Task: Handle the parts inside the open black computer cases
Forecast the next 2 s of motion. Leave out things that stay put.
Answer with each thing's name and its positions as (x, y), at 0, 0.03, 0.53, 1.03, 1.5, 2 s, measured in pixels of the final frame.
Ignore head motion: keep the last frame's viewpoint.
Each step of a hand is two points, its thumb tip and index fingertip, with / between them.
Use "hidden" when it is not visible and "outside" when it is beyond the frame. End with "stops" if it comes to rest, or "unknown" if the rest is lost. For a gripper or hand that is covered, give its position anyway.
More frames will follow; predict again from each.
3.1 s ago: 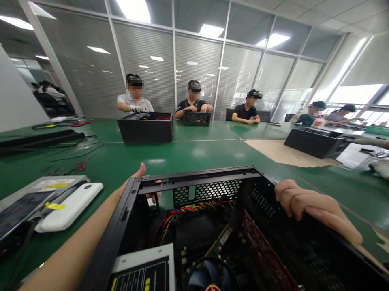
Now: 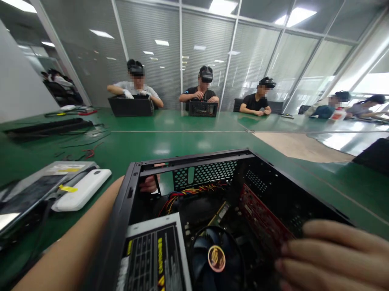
black computer case with red graphics card: hidden hidden (237, 200) (181, 158) (157, 112) (157, 112)
black computer case with teal part: (375, 157) (375, 157) (375, 157) (375, 157) (375, 157) (286, 145)

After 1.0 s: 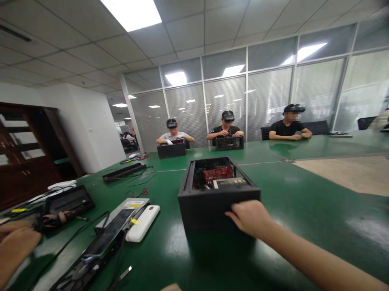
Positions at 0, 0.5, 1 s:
black computer case with red graphics card: (218, 194) (195, 155) (195, 155)
black computer case with teal part: outside outside (332, 182)
left hand: (210, 283)/outside (206, 208)/(201, 218) (208, 209)/(204, 218)
right hand: (229, 215)/(236, 219) (222, 200)/(224, 189) (283, 172)/(298, 169)

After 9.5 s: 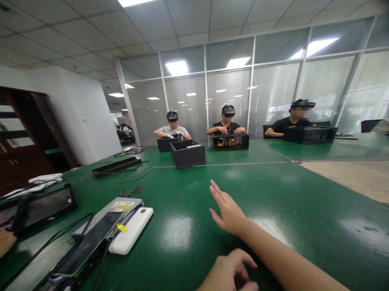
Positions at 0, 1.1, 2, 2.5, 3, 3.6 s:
left hand: (246, 276)/(248, 260) (216, 222)/(213, 222) (212, 226)/(211, 226) (213, 228)/(213, 226) (214, 228)/(213, 223) (213, 227)/(213, 222)
right hand: (215, 214)/(210, 190) (292, 223)/(281, 205) (296, 210)/(278, 211) (295, 211)/(280, 212) (284, 223)/(274, 215) (276, 233)/(269, 218)

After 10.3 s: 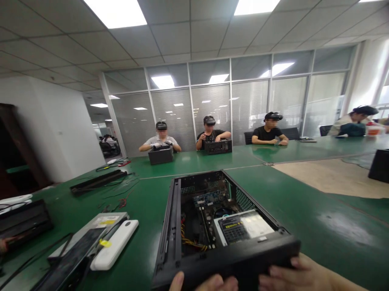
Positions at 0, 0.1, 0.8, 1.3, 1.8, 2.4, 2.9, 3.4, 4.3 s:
black computer case with dark motherboard: (219, 230) (206, 220) (175, 165) stops
right hand: (282, 288)/(257, 279) (256, 256)/(237, 253) (199, 209)/(199, 202) (224, 218)/(219, 213) (248, 220)/(243, 214) (249, 220)/(244, 214) (249, 221)/(244, 217) (249, 222)/(244, 220) (247, 225)/(242, 224)

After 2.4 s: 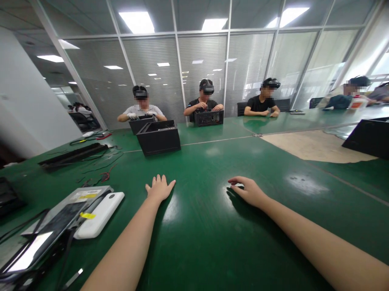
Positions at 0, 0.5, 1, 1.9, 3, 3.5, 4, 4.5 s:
black computer case with orange wiring: (368, 138) (368, 138) (368, 138) (368, 138) (287, 152) (281, 151) (275, 185) (264, 195)
left hand: (174, 181)/(164, 177) (174, 181)/(164, 177) (173, 182)/(164, 177) (173, 183)/(164, 178) (174, 181)/(164, 177) (175, 181)/(166, 178) (167, 171)/(163, 172) (168, 172)/(171, 171)
right hand: (233, 187)/(229, 183) (233, 188)/(229, 185) (233, 189)/(229, 187) (231, 192)/(226, 191) (224, 144)/(231, 129) (226, 146)/(231, 141) (262, 225)/(259, 187) (324, 231)/(317, 227)

